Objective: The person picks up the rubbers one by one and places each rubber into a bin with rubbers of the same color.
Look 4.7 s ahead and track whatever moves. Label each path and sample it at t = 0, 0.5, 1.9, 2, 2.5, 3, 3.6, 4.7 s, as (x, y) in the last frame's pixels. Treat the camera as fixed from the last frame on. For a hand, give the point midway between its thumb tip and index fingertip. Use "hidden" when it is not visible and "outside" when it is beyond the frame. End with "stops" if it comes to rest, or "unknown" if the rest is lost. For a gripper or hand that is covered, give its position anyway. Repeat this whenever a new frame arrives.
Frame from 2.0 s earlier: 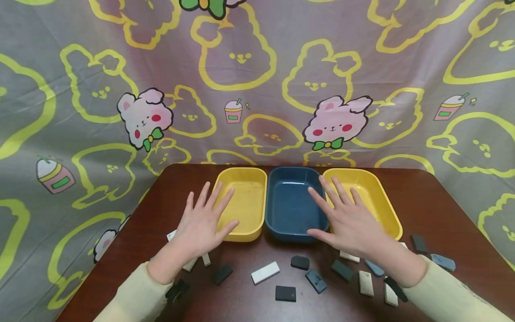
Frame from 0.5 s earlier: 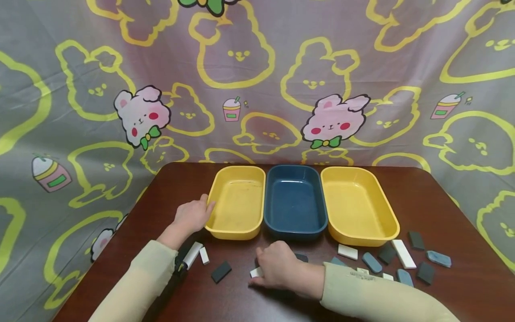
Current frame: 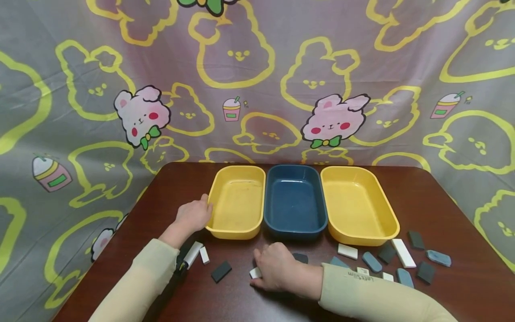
white rectangular rubber: (256, 272) (257, 268) (235, 186) (233, 186) (231, 195) (232, 200) (232, 194) (230, 189)
left hand: (207, 203) (206, 202) (206, 214) stops
right hand: (257, 274) (257, 268) (233, 188) (230, 187) (228, 189) (231, 198) (232, 196) (235, 183)

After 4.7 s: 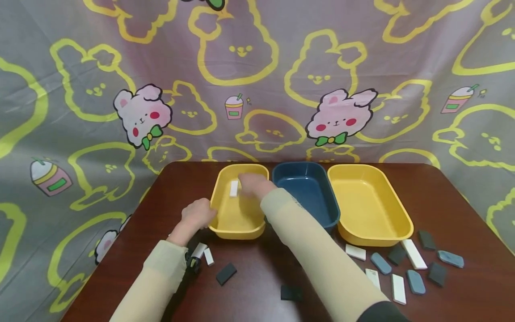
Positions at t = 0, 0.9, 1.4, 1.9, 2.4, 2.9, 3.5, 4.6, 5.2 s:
black rounded rubber: (305, 262) (305, 262) (305, 262) (305, 262) (304, 263) (304, 262) (303, 242) (302, 177) (289, 180)
left hand: (210, 215) (209, 215) (210, 215) (210, 215) (209, 215) (210, 215) (213, 214) (285, 228) (284, 230)
right hand: (238, 183) (281, 151) (281, 209) (297, 257) (300, 262) (300, 261) (300, 243) (299, 181) (288, 184)

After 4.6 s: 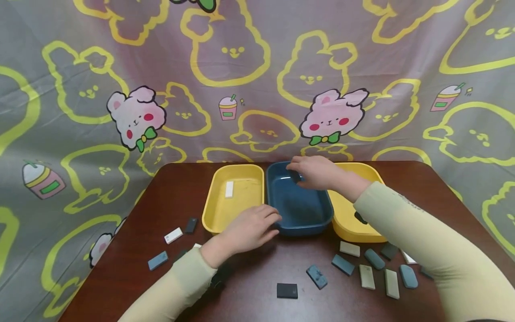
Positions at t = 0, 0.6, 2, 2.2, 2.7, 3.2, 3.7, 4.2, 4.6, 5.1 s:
black rounded rubber: (295, 176) (284, 179) (280, 189) stops
black rectangular rubber: (287, 291) (287, 291) (287, 291) (287, 291) (287, 291) (287, 291) (286, 293) (284, 296) (287, 273) (300, 214)
right hand: (293, 180) (282, 184) (285, 180) (284, 182) (293, 216) (286, 286) (281, 307) (280, 296) (282, 276) (296, 219)

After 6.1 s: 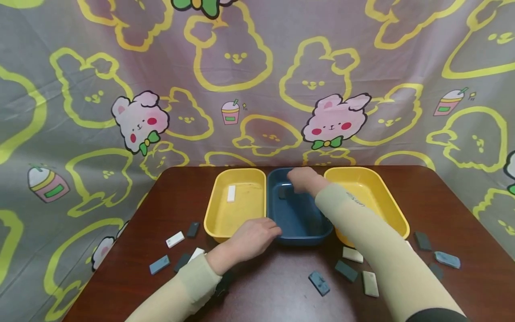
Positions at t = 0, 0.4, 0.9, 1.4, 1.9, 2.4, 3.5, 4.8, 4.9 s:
blue-gray patterned rubber: (319, 284) (319, 284) (319, 284) (319, 284) (319, 284) (319, 284) (318, 284) (334, 237) (338, 228)
right hand: (294, 188) (293, 193) (292, 190) (293, 182) (310, 209) (315, 277) (316, 290) (332, 242) (336, 234)

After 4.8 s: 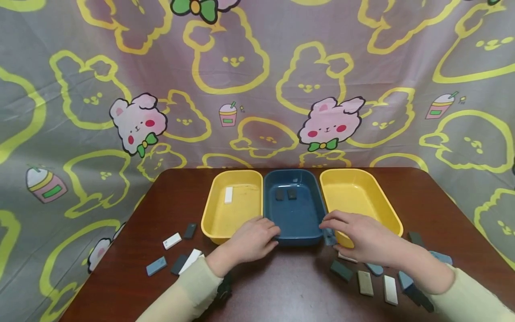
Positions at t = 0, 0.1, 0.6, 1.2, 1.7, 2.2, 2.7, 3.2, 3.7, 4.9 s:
blue-gray patterned rubber: (329, 236) (333, 228) (351, 191) (349, 182) (335, 186) (331, 190) stops
left hand: (277, 240) (280, 240) (298, 233) (345, 238) (349, 241) (349, 241) (350, 241) (346, 241) stops
right hand: (327, 242) (331, 234) (351, 197) (348, 183) (338, 188) (333, 191) (334, 189) (353, 191) (391, 231) (373, 270)

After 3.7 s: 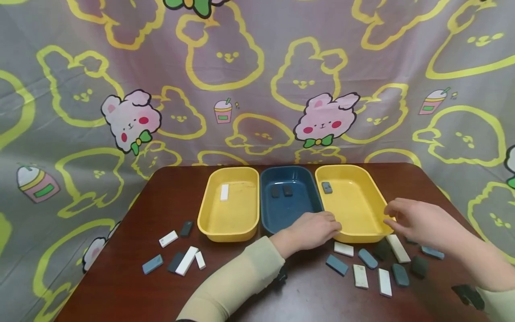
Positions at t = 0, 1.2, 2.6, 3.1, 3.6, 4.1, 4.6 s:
blue-gray rounded rubber: (368, 258) (368, 259) (370, 260) (368, 217) (342, 184) (340, 181) (337, 184)
right hand: (385, 224) (368, 263) (369, 269) (368, 223) (342, 188) (339, 184) (340, 185)

